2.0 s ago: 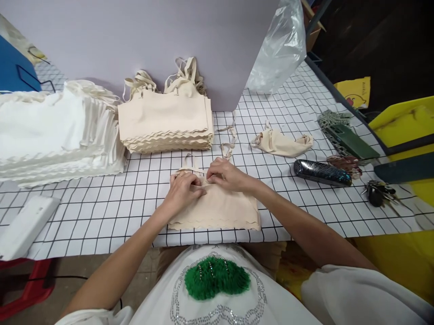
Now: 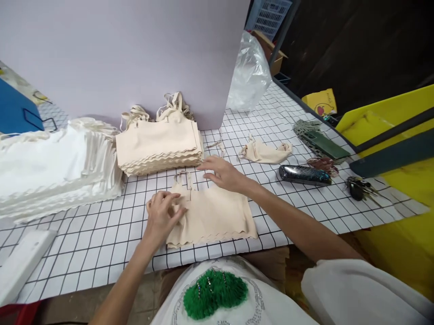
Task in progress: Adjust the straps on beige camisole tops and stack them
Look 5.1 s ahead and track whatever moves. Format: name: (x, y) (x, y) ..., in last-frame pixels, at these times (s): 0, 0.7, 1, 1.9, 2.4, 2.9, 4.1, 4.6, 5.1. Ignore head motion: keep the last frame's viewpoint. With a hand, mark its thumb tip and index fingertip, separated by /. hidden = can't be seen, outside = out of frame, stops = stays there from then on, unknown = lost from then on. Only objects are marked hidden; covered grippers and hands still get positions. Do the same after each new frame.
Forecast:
beige camisole top: (210, 213) (204, 214) (205, 215) (210, 217) (210, 217) (209, 219) (216, 221) (212, 226) (215, 224)
left hand: (182, 206)/(180, 199) (181, 212)/(175, 206) (180, 213)/(174, 208) (194, 245)/(200, 222) (213, 185)/(213, 182) (220, 180)/(220, 172) (211, 220)/(209, 224) (209, 211)/(206, 210) (218, 198)/(212, 197)
right hand: (205, 174)/(200, 175) (240, 213)/(242, 215) (241, 216)/(247, 223) (264, 231)/(264, 237) (225, 173)/(227, 175) (220, 171)/(218, 171) (232, 188)/(230, 187) (222, 198)/(213, 189) (215, 196)/(215, 197)

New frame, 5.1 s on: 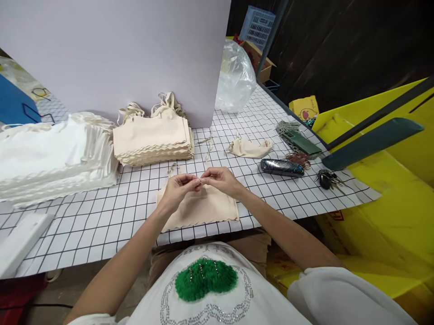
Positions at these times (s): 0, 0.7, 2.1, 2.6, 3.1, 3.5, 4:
left hand: (202, 181)/(199, 182) (208, 192)/(205, 192) (208, 190)/(204, 196) (207, 189)/(205, 195) (171, 195)/(166, 193) (161, 201)/(158, 206) (162, 192)/(160, 184)
right hand: (201, 180)/(201, 182) (210, 181)/(210, 184) (209, 186)/(211, 193) (210, 187)/(215, 192) (227, 181)/(234, 186) (228, 191)/(229, 195) (229, 192)/(224, 187)

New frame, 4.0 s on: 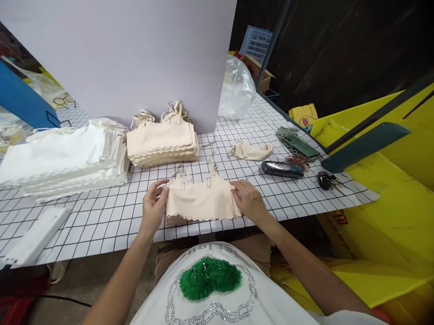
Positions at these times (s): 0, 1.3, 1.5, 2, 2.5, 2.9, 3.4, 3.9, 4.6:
beige camisole top: (202, 200) (156, 115) (160, 128) (159, 134) (163, 134) stops
left hand: (172, 187)/(169, 182) (128, 118)/(127, 111) (134, 134)/(134, 130) (131, 140)/(133, 134) (196, 183)/(200, 182) (214, 163)/(210, 169) (223, 162)/(220, 169) (217, 155)/(212, 158) (223, 166)/(222, 167)
right hand: (232, 191)/(228, 186) (190, 116)/(178, 114) (191, 135)/(178, 131) (193, 140)/(184, 136) (214, 161)/(219, 165) (214, 165)/(215, 167) (221, 167)/(221, 171) (221, 178)/(222, 182) (226, 162)/(220, 163)

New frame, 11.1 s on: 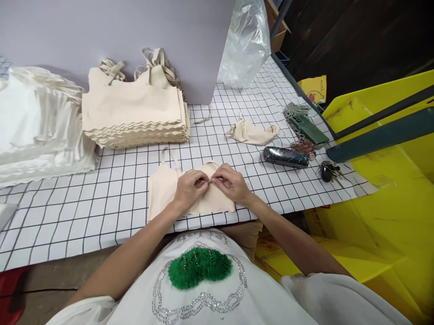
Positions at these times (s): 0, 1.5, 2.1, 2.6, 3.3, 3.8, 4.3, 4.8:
left hand: (204, 181)/(208, 183) (205, 181)/(208, 185) (206, 181)/(208, 185) (206, 181)/(208, 186) (209, 180)/(209, 184) (207, 180)/(200, 176) unknown
right hand: (213, 179)/(213, 181) (216, 183)/(211, 188) (216, 183)/(212, 188) (216, 183)/(212, 187) (216, 178)/(217, 184) (213, 153)/(213, 153) (223, 171)/(220, 171) (226, 176)/(223, 175)

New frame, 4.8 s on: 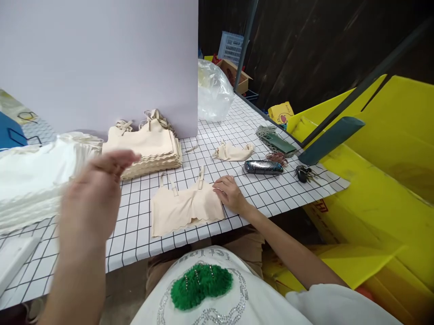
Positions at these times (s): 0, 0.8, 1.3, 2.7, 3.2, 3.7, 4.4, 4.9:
beige camisole top: (233, 152) (233, 152) (227, 142) (188, 190) (186, 173) (178, 166) (180, 154) (172, 135)
left hand: (141, 187)/(147, 172) (153, 228)/(150, 209) (152, 227)/(149, 215) (186, 170)/(186, 171) (158, 172)/(162, 167) unknown
right hand: (214, 189)/(212, 189) (223, 175)/(224, 179) (220, 131)/(223, 136) (208, 162)/(203, 181) (163, 160)/(165, 162) (162, 140)/(170, 140) (193, 124)/(197, 128) (199, 94)/(205, 101)

